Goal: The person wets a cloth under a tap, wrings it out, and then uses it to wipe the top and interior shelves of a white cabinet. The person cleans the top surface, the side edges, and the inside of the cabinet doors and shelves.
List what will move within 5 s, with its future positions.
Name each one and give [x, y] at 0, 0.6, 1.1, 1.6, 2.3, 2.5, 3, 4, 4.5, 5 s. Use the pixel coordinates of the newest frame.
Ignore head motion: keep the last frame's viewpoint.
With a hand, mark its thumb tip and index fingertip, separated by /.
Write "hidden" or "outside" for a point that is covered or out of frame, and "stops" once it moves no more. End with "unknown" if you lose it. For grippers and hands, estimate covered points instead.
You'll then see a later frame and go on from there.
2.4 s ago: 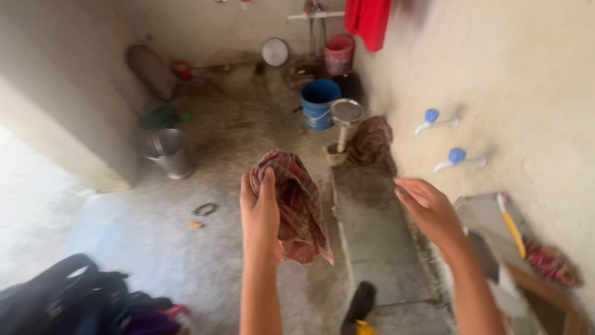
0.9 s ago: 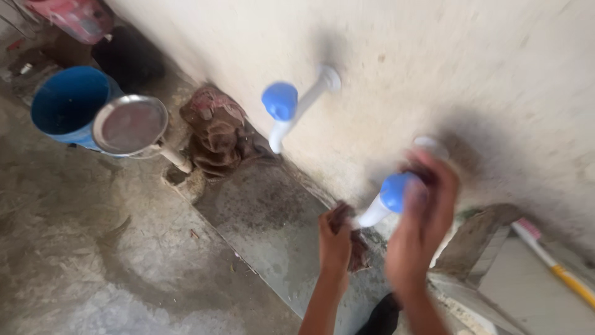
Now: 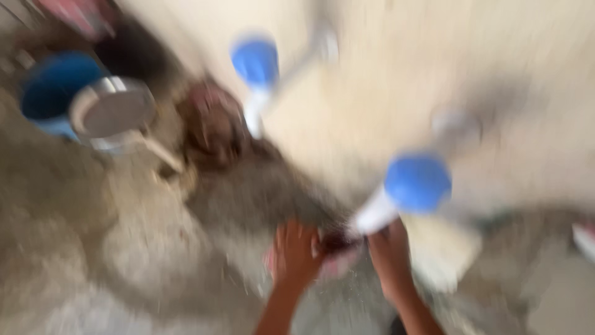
red checked cloth: [333, 249] [358, 250] [340, 230] [352, 255] [331, 258] [348, 259] [365, 243] [362, 256] [359, 259] [356, 262]
blue tap knob: [417, 182] [417, 182] [417, 182] [417, 182] [417, 182] [417, 182] [417, 182] [417, 182] [417, 182] [430, 196]
left hand: [321, 247]/[314, 235] [351, 239]/[350, 220] [348, 244]/[343, 245] [329, 225]/[331, 234] [315, 217]/[311, 232] [329, 232]/[319, 234] [337, 237]/[335, 231] [358, 241]/[361, 235] [463, 246]/[395, 158] [579, 167]/[534, 195]
right hand: [365, 222]/[361, 212] [363, 220]/[343, 223] [361, 219]/[344, 212] [358, 240]/[346, 247] [338, 239]/[330, 246] [359, 236]/[357, 234] [397, 229]/[401, 222] [364, 247]/[362, 249] [365, 253]/[361, 251] [365, 249]/[366, 238]

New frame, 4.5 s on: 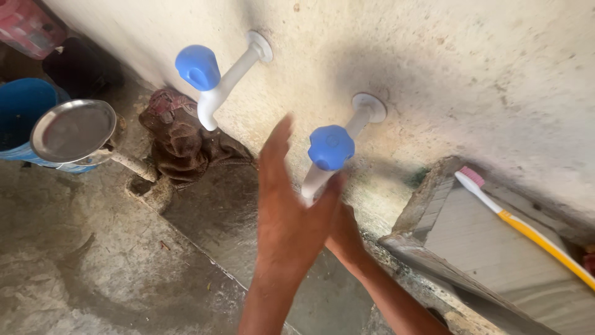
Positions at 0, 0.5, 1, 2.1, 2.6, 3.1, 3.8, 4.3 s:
red checked cloth: [302, 218] [297, 219] [324, 279] hidden hidden hidden hidden hidden
blue tap knob: [331, 147] [336, 153] [340, 163] [331, 162] stops
left hand: [346, 180]/[294, 121] [389, 106]/[377, 132] [348, 133]/[355, 112] unknown
right hand: [312, 216]/[310, 215] [302, 207]/[305, 199] [316, 242]/[314, 240] unknown

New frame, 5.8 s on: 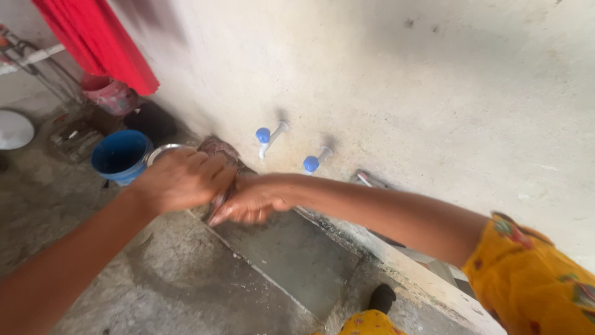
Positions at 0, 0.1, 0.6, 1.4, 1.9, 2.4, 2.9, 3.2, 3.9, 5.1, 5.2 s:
red checked cloth: [223, 194] [227, 183] [234, 194] [231, 164] [276, 287] outside hidden hidden hidden hidden hidden
left hand: [226, 178]/[221, 174] [222, 168]/[218, 162] [244, 203]/[239, 203] [173, 221]/[154, 210] [234, 282]/[249, 265] outside unknown
right hand: [219, 170]/[209, 183] [242, 180]/[233, 170] [235, 180]/[225, 168] [217, 180]/[216, 166] [259, 310]/[283, 275] outside unknown

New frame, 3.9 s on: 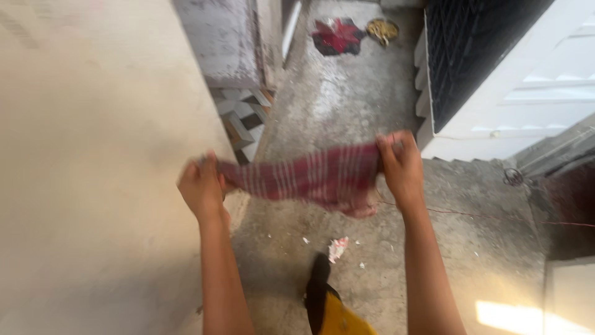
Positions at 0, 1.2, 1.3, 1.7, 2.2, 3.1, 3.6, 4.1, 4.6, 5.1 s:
red checked cloth: [302, 179] outside outside outside outside outside outside outside outside outside
left hand: [210, 154]/[211, 171] outside outside [191, 7]/[181, 13] outside outside outside outside outside outside
right hand: [383, 141]/[385, 147] outside outside outside outside outside outside outside outside outside

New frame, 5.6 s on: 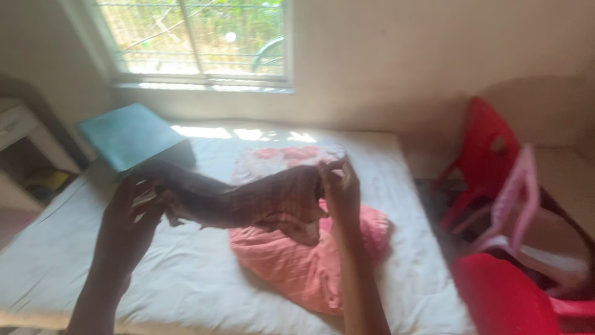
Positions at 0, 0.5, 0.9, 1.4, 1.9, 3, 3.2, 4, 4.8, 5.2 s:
red checked cloth: [242, 201] [34, 168] outside outside outside outside outside outside outside outside
left hand: [166, 202]/[155, 173] outside outside outside outside outside outside outside outside outside
right hand: [320, 165]/[326, 175] [110, 125]/[119, 131] outside outside outside outside outside outside outside outside

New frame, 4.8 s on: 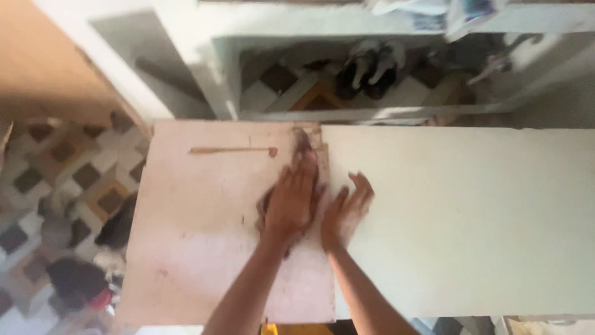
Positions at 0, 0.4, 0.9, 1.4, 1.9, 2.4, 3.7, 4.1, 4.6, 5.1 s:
red checked cloth: [292, 194] [309, 271] outside [200, 289] [320, 295] [414, 278] [373, 197] [376, 246] [379, 314] outside
left hand: [320, 187]/[310, 157] [339, 285]/[348, 257] outside/[278, 325] [230, 291]/[199, 254] [335, 302]/[346, 268] [408, 223]/[412, 210] [330, 186]/[318, 169] [330, 186]/[318, 169] [319, 219]/[321, 212] outside
right hand: [346, 189]/[353, 176] [370, 263]/[370, 248] [287, 288]/[277, 278] [239, 324]/[232, 318] [346, 304]/[346, 289] [474, 249]/[469, 231] [345, 166]/[352, 137] [346, 230]/[339, 206] [350, 314]/[342, 303] outside/[431, 322]

